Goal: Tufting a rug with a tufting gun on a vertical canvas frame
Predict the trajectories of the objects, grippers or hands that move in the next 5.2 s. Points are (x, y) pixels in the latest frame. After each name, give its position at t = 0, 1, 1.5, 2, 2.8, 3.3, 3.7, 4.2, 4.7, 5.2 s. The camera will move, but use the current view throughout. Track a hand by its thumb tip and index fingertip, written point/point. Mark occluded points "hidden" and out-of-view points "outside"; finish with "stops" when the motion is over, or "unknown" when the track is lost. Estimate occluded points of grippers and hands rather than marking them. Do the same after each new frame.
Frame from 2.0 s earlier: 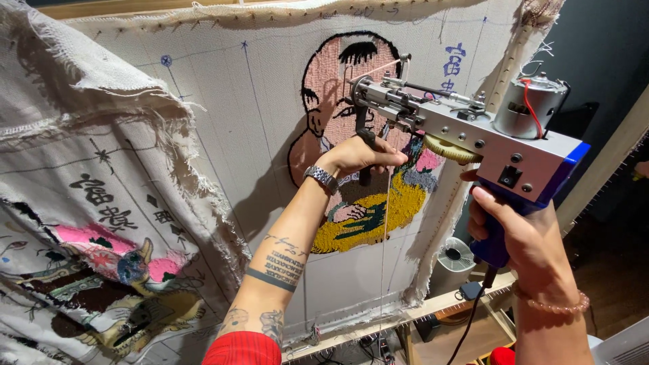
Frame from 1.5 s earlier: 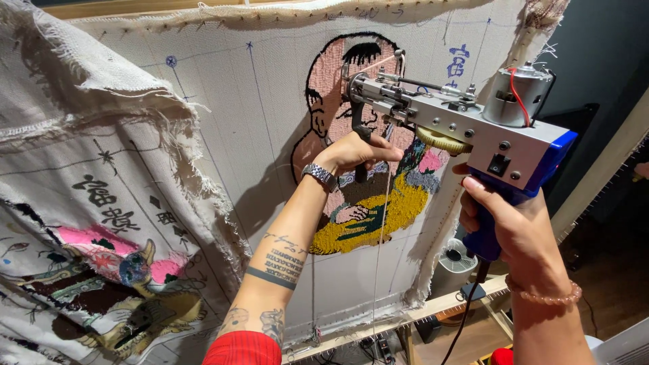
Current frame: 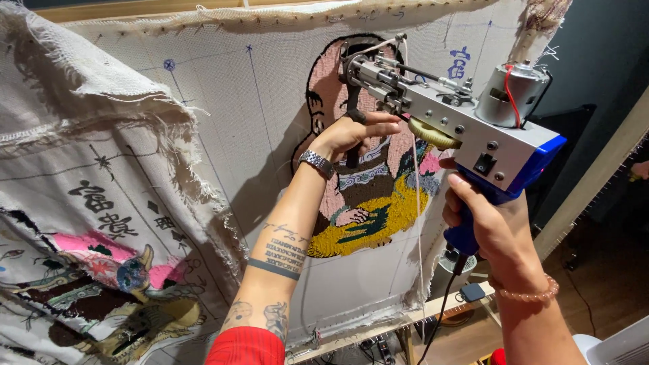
silver and blue tufting gun: (453, 126) (501, 155) (473, 139) (441, 129) (442, 121) (457, 128) (508, 140) (481, 143) (464, 135) (434, 131)
left hand: (395, 129)/(402, 119) (421, 172)/(421, 170) (401, 172)/(400, 171) (396, 150)/(399, 142) (389, 132)/(396, 124) (400, 137)/(408, 125) (414, 148)/(419, 144) (411, 165)/(416, 160) (402, 157)/(408, 154) (392, 138)/(391, 132)
right hand: (452, 175)/(445, 169) (510, 214)/(516, 205) (483, 195)/(473, 186) (442, 182)/(446, 180) (441, 168)/(446, 175) (460, 180)/(452, 173) (505, 198)/(505, 194) (491, 202)/(481, 190) (469, 192)/(463, 181) (434, 184)/(436, 195)

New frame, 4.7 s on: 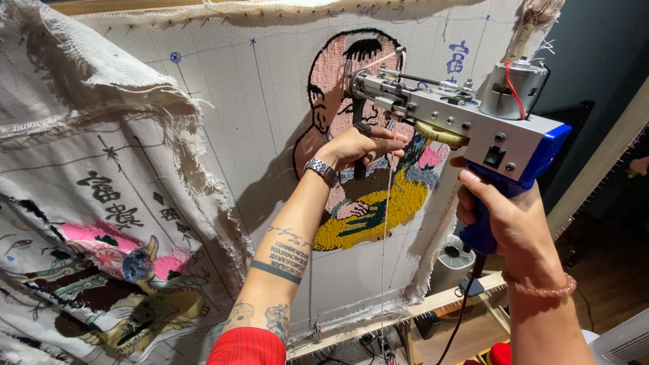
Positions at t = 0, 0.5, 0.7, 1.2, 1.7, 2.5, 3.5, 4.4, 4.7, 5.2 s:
silver and blue tufting gun: (458, 123) (431, 120) (434, 119) (439, 109) (449, 108) (502, 135) (460, 128) (444, 125) (433, 123) (431, 118)
left hand: (400, 146)/(405, 143) (390, 128)/(389, 123) (393, 127)/(392, 122) (389, 117)/(387, 113) (397, 115)/(402, 110) (413, 147)/(417, 147) (397, 156)/(395, 155) (393, 148)/(393, 149) (391, 138)/(388, 141) (385, 131)/(392, 128)
right hand: (463, 175)/(457, 165) (430, 168)/(432, 179) (433, 165)/(436, 179) (436, 152)/(437, 163) (448, 153)/(442, 149) (500, 187)/(509, 173) (462, 174)/(451, 164) (446, 175)/(444, 163) (432, 172)/(435, 168) (428, 163)/(436, 166)

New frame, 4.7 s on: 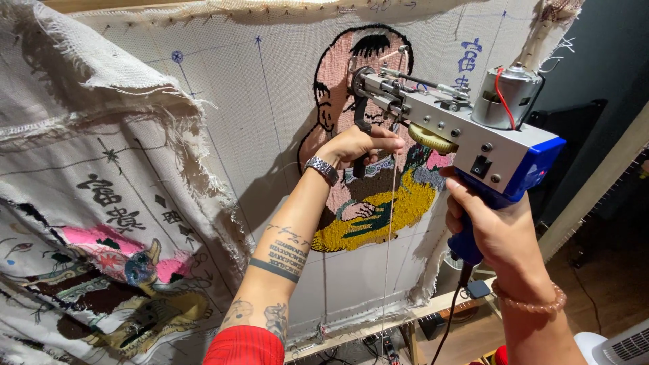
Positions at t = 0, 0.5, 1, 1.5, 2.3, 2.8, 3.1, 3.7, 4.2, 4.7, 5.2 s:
silver and blue tufting gun: (449, 129) (447, 123) (453, 112) (451, 120) (461, 114) (516, 134) (534, 138) (498, 130) (480, 128) (456, 128) (435, 134)
left hand: (402, 143)/(399, 146) (396, 136)/(402, 132) (399, 119)/(400, 123) (392, 122)/(389, 120) (397, 113)/(400, 108) (432, 126)/(442, 130) (438, 147)/(443, 149) (427, 158)/(428, 154) (423, 152)/(420, 154) (414, 142)/(414, 140) (396, 132)/(393, 129)
right hand: (450, 183)/(453, 179) (445, 173)/(453, 176) (449, 162)/(457, 167) (438, 167)/(429, 189) (448, 158)/(438, 184) (511, 190)/(513, 173) (539, 198)/(554, 204) (510, 186)/(495, 173) (487, 184)/(480, 180) (462, 183)/(461, 173) (432, 179)/(429, 192)

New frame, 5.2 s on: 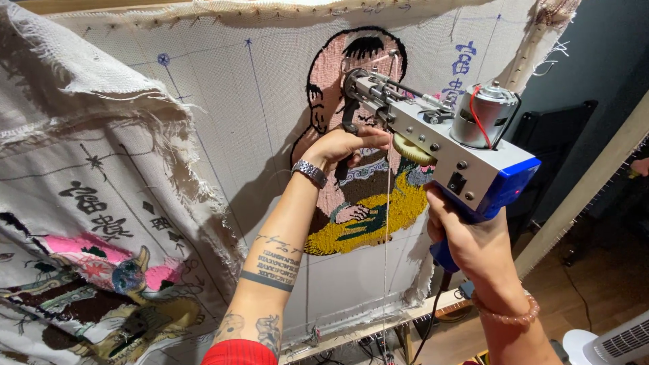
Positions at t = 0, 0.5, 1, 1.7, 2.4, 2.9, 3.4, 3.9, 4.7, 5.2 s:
silver and blue tufting gun: (431, 142) (434, 135) (441, 127) (505, 155) (501, 145) (481, 132) (440, 135) (438, 133) (444, 136) (443, 128)
left hand: (391, 139)/(388, 136) (390, 130)/(387, 126) (395, 121)/(394, 113) (416, 156)/(434, 146) (419, 171)/(420, 170) (408, 163)/(409, 163) (398, 139)/(398, 132) (394, 137)/(394, 129) (392, 137)/(390, 134) (392, 128)/(390, 127)
right hand: (428, 191)/(425, 204) (429, 183)/(426, 195) (434, 174)/(433, 191) (509, 214)/(507, 192) (511, 205)/(514, 194) (491, 188)/(487, 183) (440, 186)/(442, 202) (435, 182)/(433, 195) (436, 184)/(433, 187) (435, 178)/(435, 186)

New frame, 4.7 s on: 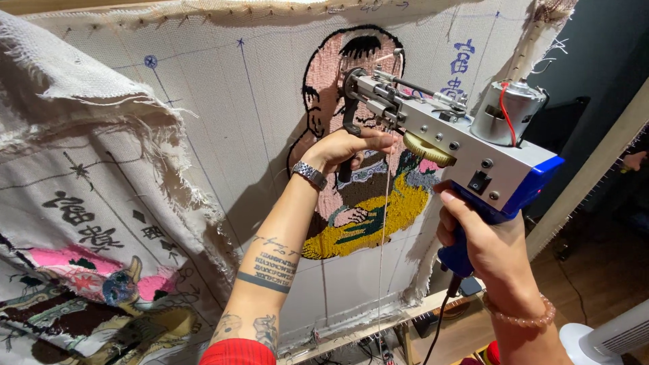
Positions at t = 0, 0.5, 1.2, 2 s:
silver and blue tufting gun: (447, 141) (445, 133) (460, 139) (524, 166)
left hand: (392, 142)/(388, 138) (391, 133)/(388, 131) (399, 141)/(407, 129) (423, 156)/(425, 155)
right hand: (441, 194)/(438, 197) (440, 187)/(440, 195) (457, 198)/(450, 181) (516, 229)/(508, 207)

